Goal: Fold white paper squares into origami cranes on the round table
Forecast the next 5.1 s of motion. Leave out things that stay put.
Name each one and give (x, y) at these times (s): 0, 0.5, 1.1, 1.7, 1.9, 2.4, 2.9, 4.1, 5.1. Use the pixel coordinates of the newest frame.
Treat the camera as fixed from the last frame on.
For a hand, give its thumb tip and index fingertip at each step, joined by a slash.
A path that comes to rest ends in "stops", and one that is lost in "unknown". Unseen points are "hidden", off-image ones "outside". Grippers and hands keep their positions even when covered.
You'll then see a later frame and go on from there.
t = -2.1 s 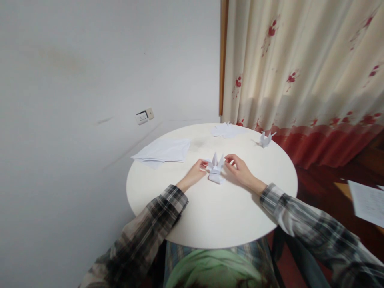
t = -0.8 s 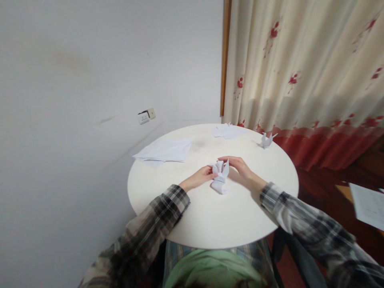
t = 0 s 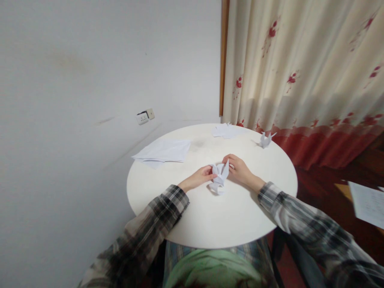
white origami paper crane: (219, 177) (217, 176) (217, 177) (216, 176) (216, 177) (217, 177) (217, 177) (215, 173) (216, 169)
left hand: (219, 177)/(218, 173) (218, 175)/(216, 170) (218, 176)/(212, 172) (217, 176)/(213, 173) (217, 176)/(213, 173) (215, 177)/(219, 169) (216, 175)/(220, 171) (215, 170)/(217, 167) (212, 165)/(214, 164)
right hand: (226, 166)/(222, 167) (222, 170)/(223, 171) (222, 171)/(224, 172) (225, 173)/(229, 175) (225, 173)/(229, 173) (226, 174)/(230, 174) (224, 171)/(229, 173) (222, 167)/(222, 168) (225, 166)/(226, 167)

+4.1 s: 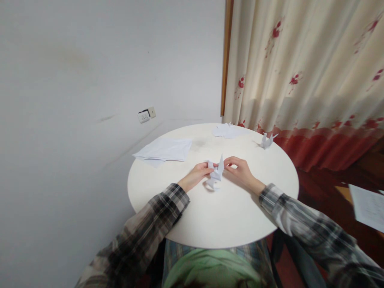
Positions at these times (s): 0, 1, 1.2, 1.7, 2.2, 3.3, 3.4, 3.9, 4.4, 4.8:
white origami paper crane: (215, 173) (217, 169) (216, 169) (216, 170) (217, 172) (214, 169) (212, 164) (217, 167) stops
left hand: (216, 170)/(218, 166) (213, 165)/(214, 163) (214, 166)/(214, 165) (213, 168)/(214, 166) (215, 169)/(218, 168) (212, 164)/(214, 161) (209, 162)/(211, 160) (215, 168)/(213, 170) stops
right hand: (223, 167)/(223, 167) (226, 165)/(227, 167) (225, 166)/(227, 167) (225, 166)/(226, 166) (227, 173)/(231, 172) (226, 168)/(230, 169) (227, 163)/(230, 166) (223, 165)/(224, 164) (221, 168)/(223, 168) (223, 168)/(225, 169)

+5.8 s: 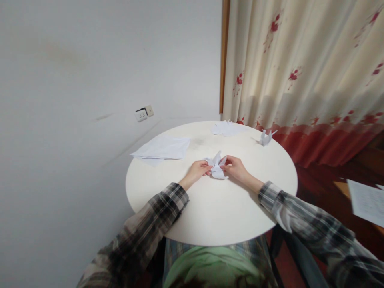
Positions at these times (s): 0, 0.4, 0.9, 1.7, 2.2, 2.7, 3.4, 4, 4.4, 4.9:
left hand: (214, 167)/(212, 169) (212, 166)/(211, 167) (214, 165)/(211, 167) (211, 163)/(209, 165) (212, 161)/(210, 165) (213, 167)/(210, 169) (211, 166)/(208, 167) (211, 162)/(208, 165) (212, 162)/(210, 165) (212, 164)/(212, 161)

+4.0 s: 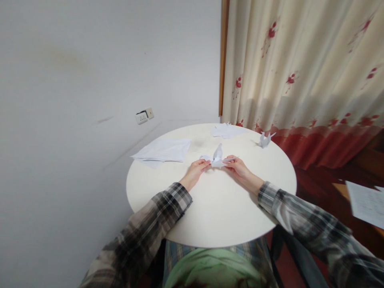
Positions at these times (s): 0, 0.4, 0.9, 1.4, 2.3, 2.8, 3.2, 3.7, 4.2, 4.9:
white origami paper crane: (217, 159) (217, 161) (218, 163) (219, 163) (218, 177) stops
left hand: (212, 162)/(208, 165) (212, 162)/(210, 165) (213, 164)/(212, 161) (213, 166)/(212, 162) (213, 162)/(214, 160) (213, 162)/(214, 158) (215, 163)/(214, 162) (216, 166)/(217, 166) (213, 162)/(214, 163) (214, 163)/(214, 158)
right hand: (223, 163)/(227, 161) (223, 163)/(225, 160) (224, 163)/(223, 160) (226, 164)/(224, 161) (222, 174)/(220, 172) stops

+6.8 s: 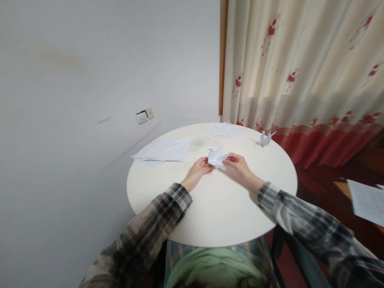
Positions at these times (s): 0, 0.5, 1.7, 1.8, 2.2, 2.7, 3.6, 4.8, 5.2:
white origami paper crane: (217, 159) (219, 160) (218, 163) (218, 163) (219, 161) (220, 161) (218, 167) (214, 166) (215, 163)
left hand: (215, 166)/(212, 161) (214, 164)/(214, 162) (212, 166)/(213, 159) (212, 165)/(213, 159) (212, 164)/(212, 158) (213, 165)/(213, 159) (211, 168)/(212, 162) (210, 168)/(207, 169) (209, 167)/(208, 164)
right hand: (224, 162)/(224, 160) (230, 156)/(228, 150) (225, 166)/(229, 166) (225, 166)/(229, 166) (226, 162)/(225, 156) (227, 162)/(224, 163) (223, 169)/(230, 169) (219, 168)/(220, 169) (220, 165)/(222, 167)

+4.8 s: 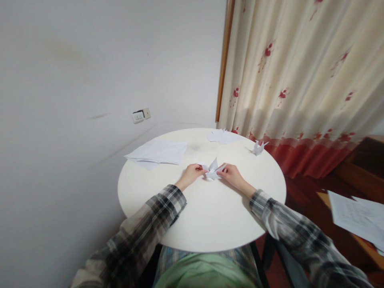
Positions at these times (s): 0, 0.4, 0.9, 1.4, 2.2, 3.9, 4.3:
white origami paper crane: (212, 170) (214, 167) (243, 155) (232, 159) (233, 157) (227, 156) (228, 155)
left hand: (209, 172)/(206, 173) (208, 171)/(206, 169) (205, 167)/(205, 165) (213, 170)/(212, 162) (231, 165)/(228, 157) (225, 161)/(224, 156) (225, 161)/(224, 156)
right hand: (217, 172)/(218, 173) (219, 170)/(220, 172) (245, 157)/(249, 161) (246, 152)/(242, 157) (239, 150)/(236, 143) (235, 155)/(235, 158) (237, 153)/(236, 152)

